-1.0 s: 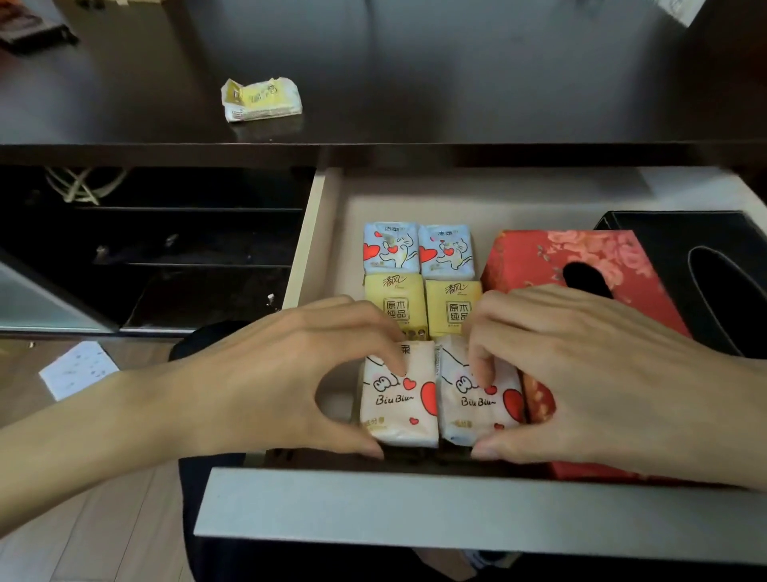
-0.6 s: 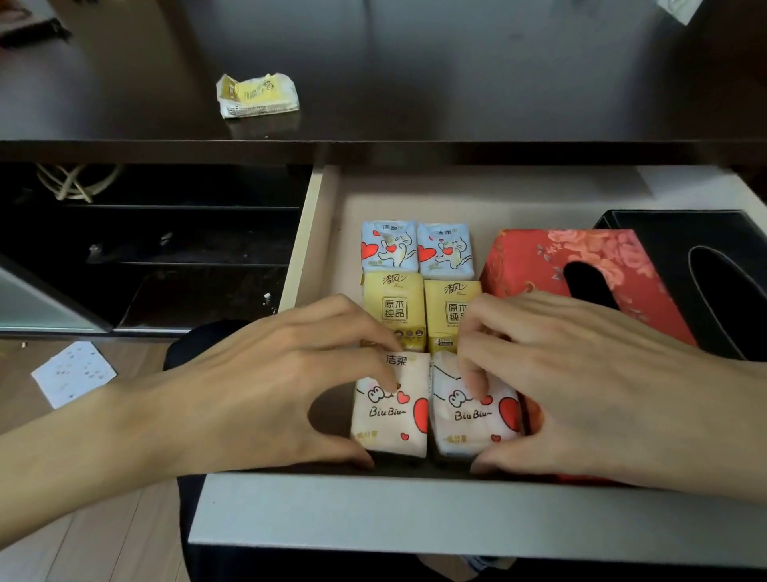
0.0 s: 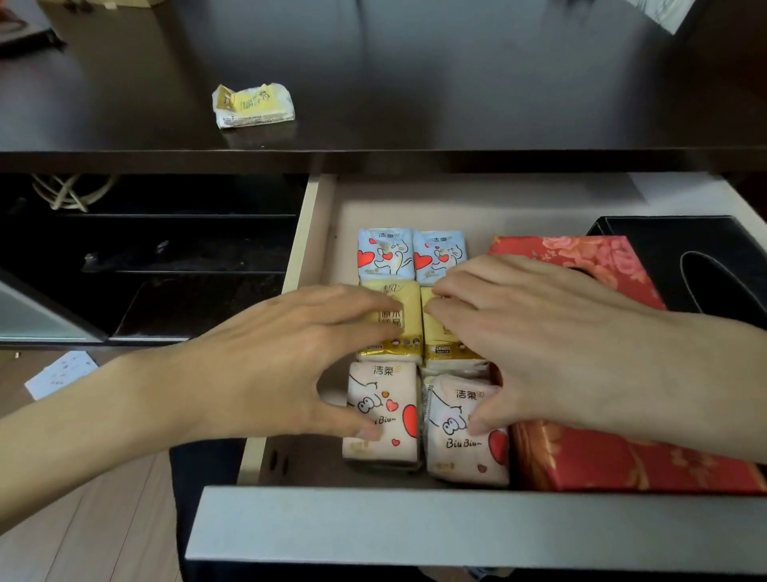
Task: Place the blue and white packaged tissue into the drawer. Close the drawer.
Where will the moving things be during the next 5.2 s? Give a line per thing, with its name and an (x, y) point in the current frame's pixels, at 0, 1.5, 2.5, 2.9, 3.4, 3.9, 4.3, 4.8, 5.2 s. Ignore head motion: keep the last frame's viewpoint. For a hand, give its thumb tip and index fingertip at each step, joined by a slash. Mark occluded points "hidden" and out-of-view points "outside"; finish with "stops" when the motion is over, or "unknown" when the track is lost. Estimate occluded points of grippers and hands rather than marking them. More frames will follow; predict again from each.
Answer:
opened yellow and white tissue pack: (253, 106) (253, 106) (385, 134) (387, 139) (422, 258) (465, 405) (468, 412) (471, 391) (471, 391)
drawer with silver handle: (521, 372) (521, 372) (521, 372) (521, 372) (521, 372) (521, 372) (521, 372) (573, 352) (555, 261)
left hand: (390, 440)/(418, 314) (259, 142)/(274, 147) (363, 147)/(367, 128) (379, 164)/(373, 137) (364, 327)/(384, 311) (363, 459)/(362, 470) (381, 514)/(374, 486) (405, 537)/(377, 468) (401, 320)/(388, 288)
right hand: (454, 432)/(438, 332) (346, 123)/(348, 133) (406, 135)/(381, 122) (390, 161)/(384, 125) unknown

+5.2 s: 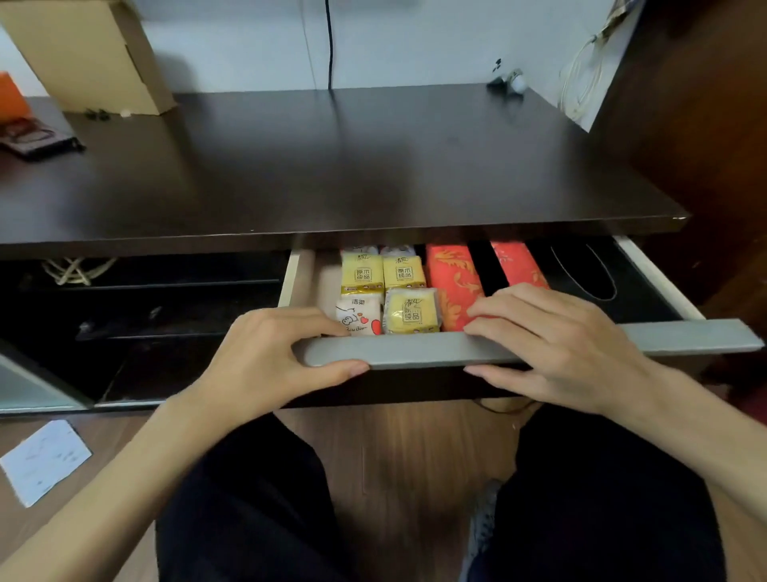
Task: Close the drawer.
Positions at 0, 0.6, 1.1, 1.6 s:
drawer with silver handle: (491, 312) (470, 295) (452, 281) (443, 284)
left hand: (364, 368)/(355, 341) (364, 376)/(329, 317) (370, 324)/(340, 266) (357, 315)/(344, 265)
right hand: (469, 361)/(473, 321) (553, 353)/(619, 312) (518, 300)/(579, 259) (522, 299)/(555, 256)

